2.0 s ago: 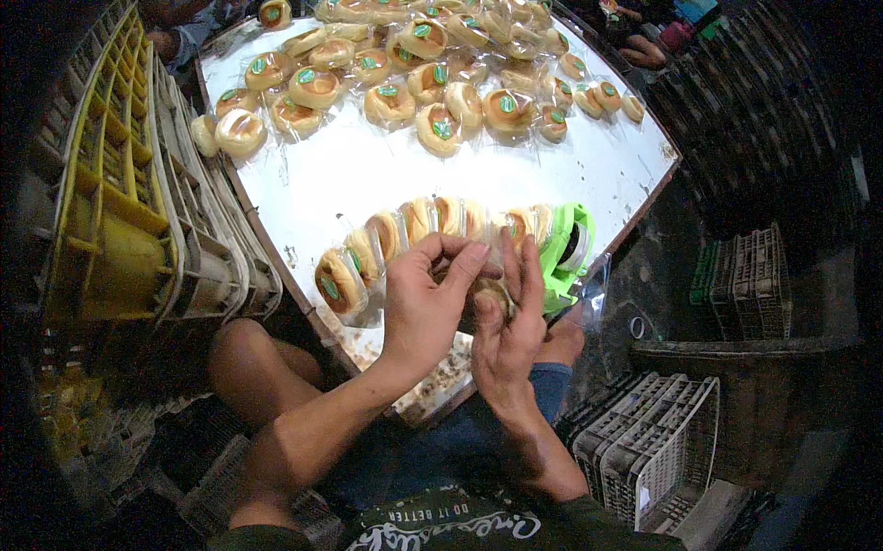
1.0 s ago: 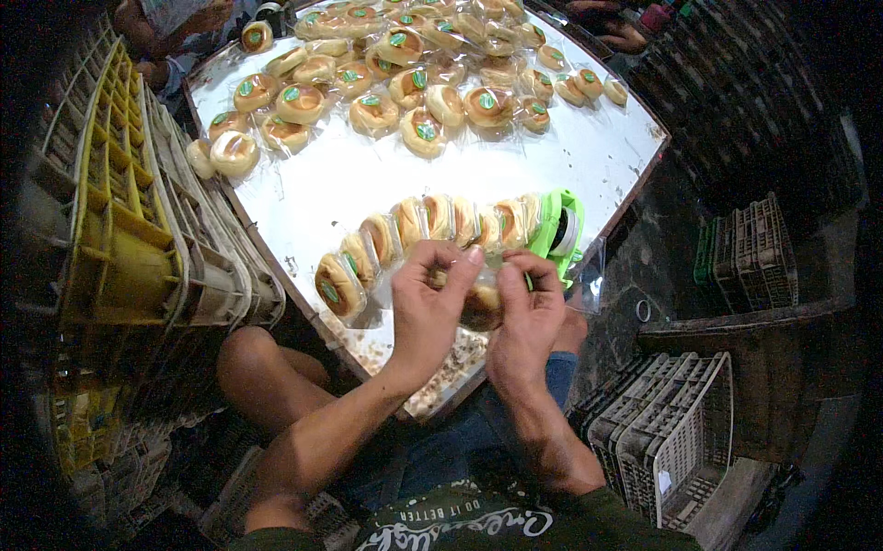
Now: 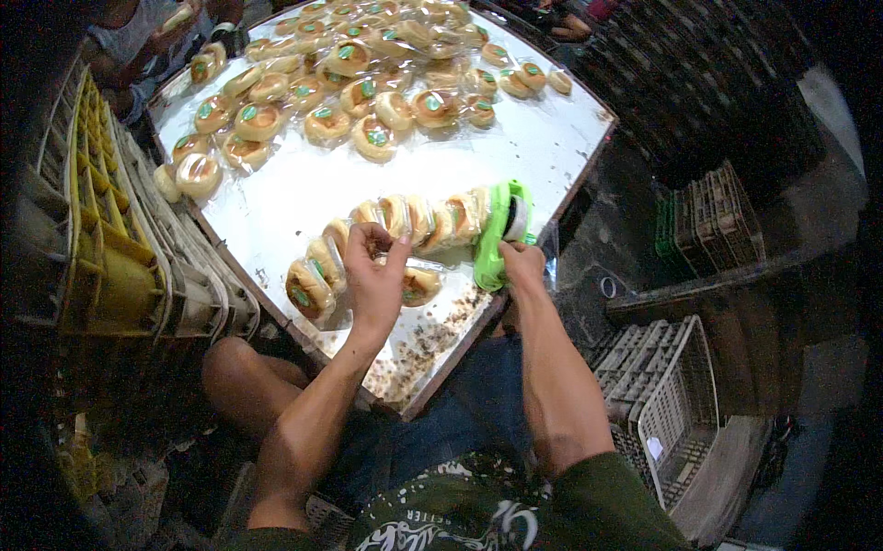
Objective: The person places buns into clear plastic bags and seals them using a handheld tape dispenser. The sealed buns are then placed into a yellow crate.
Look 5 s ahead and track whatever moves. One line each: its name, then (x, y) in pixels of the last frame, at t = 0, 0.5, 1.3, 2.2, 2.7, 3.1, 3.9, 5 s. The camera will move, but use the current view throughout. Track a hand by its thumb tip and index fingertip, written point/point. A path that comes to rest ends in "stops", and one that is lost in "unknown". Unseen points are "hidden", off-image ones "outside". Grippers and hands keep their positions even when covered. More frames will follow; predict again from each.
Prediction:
bagged bun: (417, 284) (466, 323) (488, 355) (504, 340) (312, 366) (284, 299) hidden hidden
row of bagged buns: (331, 252) (331, 252) (331, 252) (331, 252) (331, 252) (331, 252) (364, 258) hidden
left hand: (404, 239)/(390, 239) (474, 277)/(456, 266) (483, 317)/(465, 308) (495, 301)/(475, 294) (307, 361)/(280, 328) (293, 282)/(253, 270) (355, 269)/(335, 217) (331, 292)/(310, 179)
right hand: (502, 244)/(507, 248) (521, 232)/(529, 235) (508, 284)/(508, 286) (499, 290)/(496, 293) (365, 348)/(355, 334) (416, 290)/(414, 265) (388, 261)/(373, 193) (360, 129)/(361, 101)

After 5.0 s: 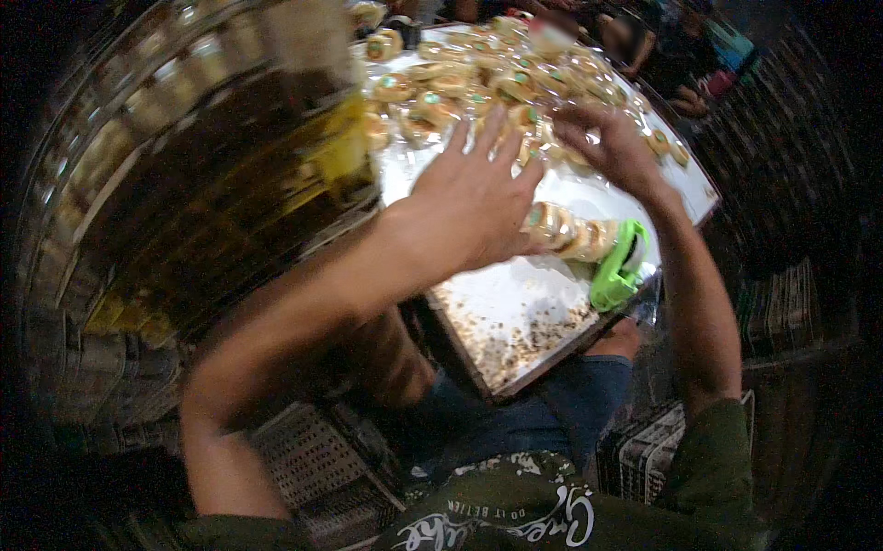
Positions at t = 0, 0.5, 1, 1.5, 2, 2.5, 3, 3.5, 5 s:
row of bagged buns: (568, 233) (563, 244) (455, 161) (214, 41) (214, 41) hidden hidden hidden hidden
bagged bun: (588, 147) (588, 147) (588, 147) (588, 147) (588, 147) (588, 147) (546, 184) (527, 242) (586, 250)
bagged bun: (533, 158) (533, 158) (533, 158) (533, 158) (533, 158) (533, 158) (494, 179) (443, 228) (443, 228)
bagged bun: (554, 141) (554, 141) (554, 141) (554, 141) (554, 141) (554, 141) (511, 172) (472, 211) (472, 211)
left hand: (520, 240)/(536, 153) (545, 250)/(560, 210) unknown
right hand: (561, 137)/(561, 117) (578, 261)/(571, 212) unknown

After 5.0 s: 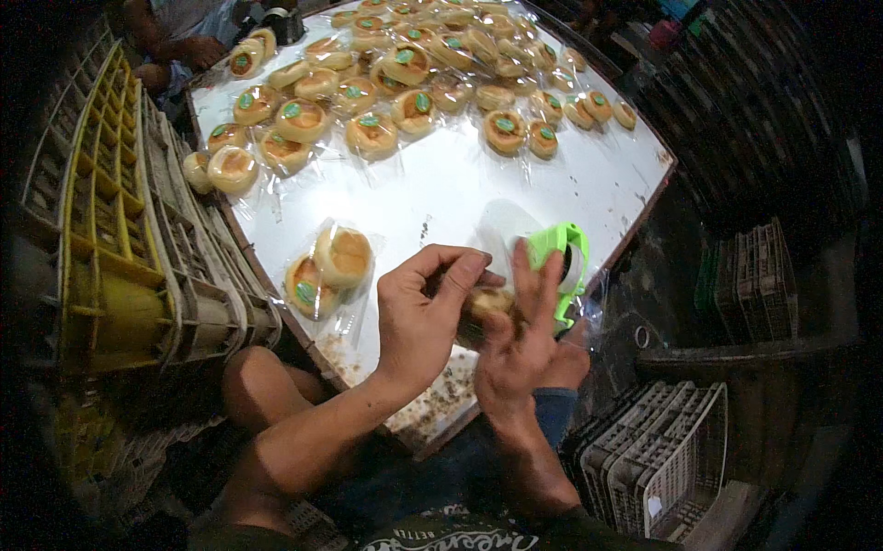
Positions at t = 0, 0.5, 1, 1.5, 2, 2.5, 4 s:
bagged bun: (483, 314) (476, 345) (499, 309) (487, 298) (462, 291) (479, 238) (523, 275)
bagged bun: (504, 131) (504, 131) (504, 131) (504, 131) (504, 131) (504, 131) (490, 339)
left hand: (477, 260)/(479, 263) (492, 284)/(456, 214) (499, 296)/(484, 289) (493, 257)/(477, 256) (463, 256)/(449, 255) (502, 246)/(486, 222) (494, 281)/(484, 271)
right hand: (503, 292)/(530, 249) (506, 304)/(513, 291) (527, 296)/(526, 299) (565, 297)/(566, 305) (486, 298)/(490, 282) (531, 253)/(530, 237) (556, 295)/(547, 297)

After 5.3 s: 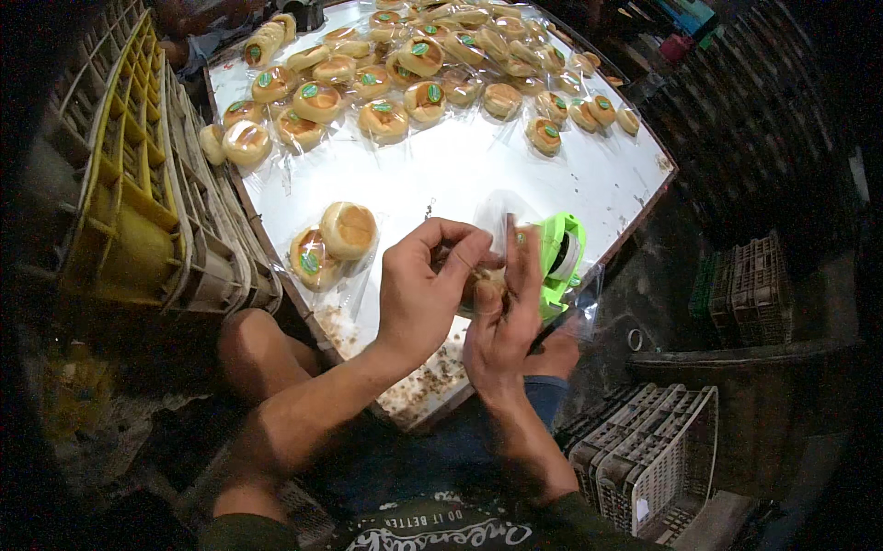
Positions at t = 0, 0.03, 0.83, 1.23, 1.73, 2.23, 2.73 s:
bagged bun: (480, 287) (480, 287) (491, 291) (467, 298) (471, 300) (467, 315) (495, 240)
left hand: (480, 238)/(483, 239) (480, 242)/(480, 240) (489, 270)/(476, 255) (462, 256)/(446, 254) (464, 254)/(448, 253) (473, 249)/(456, 241) (504, 232)/(482, 218)
right hand: (493, 272)/(514, 244) (484, 273)/(502, 243) (509, 262)/(520, 258) (556, 293)/(567, 288) (533, 311)/(521, 319) (479, 282)/(473, 267) (515, 150)/(516, 149)

